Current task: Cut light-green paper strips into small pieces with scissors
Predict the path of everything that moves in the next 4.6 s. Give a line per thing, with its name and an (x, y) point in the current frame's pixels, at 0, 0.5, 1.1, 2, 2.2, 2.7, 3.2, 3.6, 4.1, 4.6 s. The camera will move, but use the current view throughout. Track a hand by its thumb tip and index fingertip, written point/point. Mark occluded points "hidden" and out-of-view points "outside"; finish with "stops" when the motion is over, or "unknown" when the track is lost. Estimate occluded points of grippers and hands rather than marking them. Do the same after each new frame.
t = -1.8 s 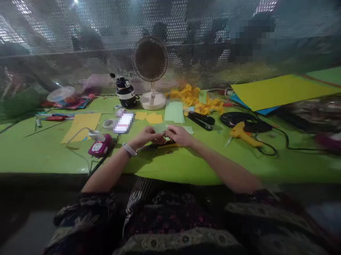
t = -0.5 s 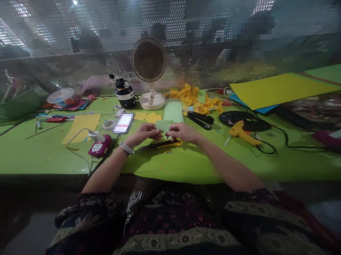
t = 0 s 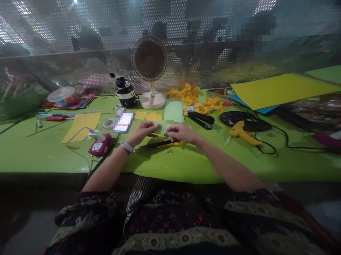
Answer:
black and yellow scissors: (163, 144) (158, 145) (167, 122) (173, 117) stops
short light-green paper piece: (160, 127) (155, 120) (150, 122) (149, 119) stops
left hand: (160, 126)/(156, 129) (155, 121)/(151, 122) (152, 118)/(148, 121) (149, 116)/(146, 120) stops
right hand: (166, 134)/(166, 136) (163, 147)/(163, 144) (173, 126)/(172, 123) (181, 120)/(179, 117) stops

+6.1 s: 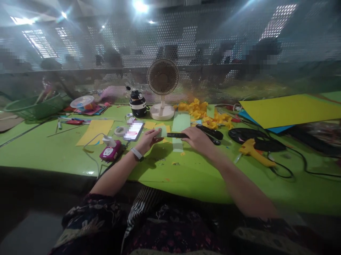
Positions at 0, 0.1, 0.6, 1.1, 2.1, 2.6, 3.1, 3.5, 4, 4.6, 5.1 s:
black and yellow scissors: (177, 135) (178, 135) (176, 136) (175, 137) (171, 157) stops
short light-green paper piece: (161, 132) (162, 131) (162, 131) (162, 131) (193, 134) hidden hidden hidden hidden hidden hidden
short light-green paper piece: (178, 145) (178, 145) (178, 145) (178, 145) (178, 145) (178, 145) (176, 138) (167, 141) stops
left hand: (160, 130)/(159, 132) (160, 130)/(159, 132) (162, 129)/(160, 132) (161, 130)/(160, 132) (171, 135)/(169, 138) (165, 132)/(164, 136) (166, 132)/(165, 133) (168, 135)/(166, 135) (166, 136)/(164, 136) (166, 133)/(165, 135) (170, 139)/(169, 137)
right hand: (182, 138)/(179, 136) (182, 138)/(180, 135) (181, 139)/(179, 136) (180, 140)/(177, 137) (185, 134)/(187, 136) (180, 136)/(182, 132) (174, 134)/(175, 130) (164, 141)/(165, 118) (173, 143)/(162, 136) (172, 135)/(174, 138) (170, 136)/(174, 139)

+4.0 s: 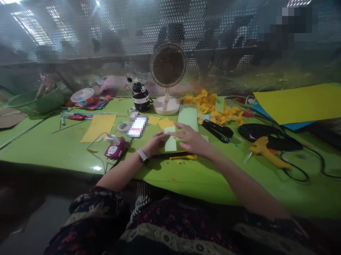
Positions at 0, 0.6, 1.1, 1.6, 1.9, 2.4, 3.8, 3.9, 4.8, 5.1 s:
short light-green paper piece: (170, 140) (175, 138) (173, 140) (176, 139) (177, 142) (175, 142) (174, 137) stops
left hand: (171, 135)/(169, 134) (171, 132)/(170, 133) (175, 138)/(174, 136) (176, 139)/(175, 136) (178, 140)/(177, 138) (178, 140)/(178, 137) (176, 142)/(175, 142) (176, 142)/(175, 142) (175, 140)/(171, 140) (174, 141)/(171, 142)
right hand: (178, 142)/(167, 135) (177, 134)/(180, 137) (176, 135)/(180, 138) (179, 133)/(184, 131) (178, 133)/(182, 137) (178, 134)/(182, 137) (175, 140)/(181, 143) (176, 140)/(180, 143) (175, 140)/(180, 143) (176, 142)/(179, 144)

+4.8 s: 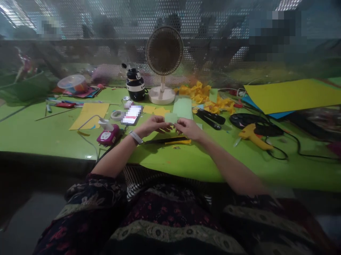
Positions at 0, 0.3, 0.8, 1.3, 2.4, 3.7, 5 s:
black and yellow scissors: (171, 140) (171, 140) (171, 140) (168, 139) (181, 113) (181, 113) (178, 118)
short light-green paper piece: (171, 118) (171, 120) (164, 112) (156, 107) (158, 109) (158, 109) (162, 113)
left hand: (171, 124)/(168, 125) (171, 126)/(167, 127) (165, 116)/(163, 116) (156, 107)/(156, 108) (158, 108)/(158, 111) (158, 109)/(157, 111) (161, 112)/(161, 114)
right hand: (171, 125)/(176, 128) (172, 128)/(175, 129) (171, 143)/(170, 134) (175, 141)/(175, 140) (189, 118)/(185, 113) (189, 117)/(185, 113) (185, 120)/(180, 118)

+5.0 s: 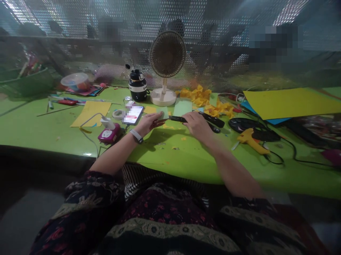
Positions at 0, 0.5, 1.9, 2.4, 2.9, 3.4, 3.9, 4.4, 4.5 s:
black and yellow scissors: (178, 119) (177, 121) (172, 141) stops
long light-green paper strip: hidden hidden hidden hidden hidden (188, 112) (161, 122) (170, 117) (170, 117)
left hand: (162, 113)/(162, 115) (163, 114)/(162, 116) (168, 117)/(167, 122) (170, 120)/(169, 124) (169, 120)/(169, 124) (169, 116)/(169, 123) (164, 114)/(164, 117) (165, 111)/(172, 118) (168, 114)/(172, 118)
right hand: (185, 122)/(180, 119) (183, 124)/(178, 121) (196, 120)/(198, 120) (187, 121)/(187, 118) (185, 116)/(190, 117) (191, 105)/(193, 109) (163, 135)/(161, 135) (172, 115)/(177, 118) (171, 116)/(176, 118)

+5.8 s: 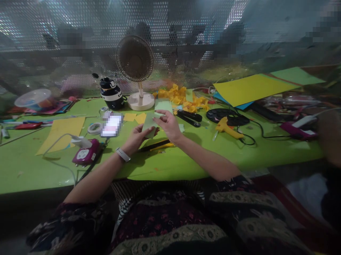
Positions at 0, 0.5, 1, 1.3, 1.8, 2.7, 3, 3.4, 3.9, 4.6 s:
long light-green paper strip: (151, 123) (153, 121) (154, 120) (148, 116) (146, 115) (146, 116) (146, 116) (146, 117) (146, 117) (148, 116)
left hand: (154, 128)/(154, 125) (157, 132)/(155, 133) (157, 132)/(155, 134) (153, 126)/(152, 127) (153, 126)/(151, 124) (154, 127)/(150, 132) (154, 127)/(151, 131) (155, 131)/(152, 132) (153, 130)/(151, 132) (151, 128)/(148, 127)
right hand: (152, 117)/(155, 112) (154, 114)/(158, 109) (155, 113)/(160, 107) (161, 107)/(161, 113) (151, 123)/(154, 126) (153, 129)/(155, 130) (155, 130)/(155, 130) stops

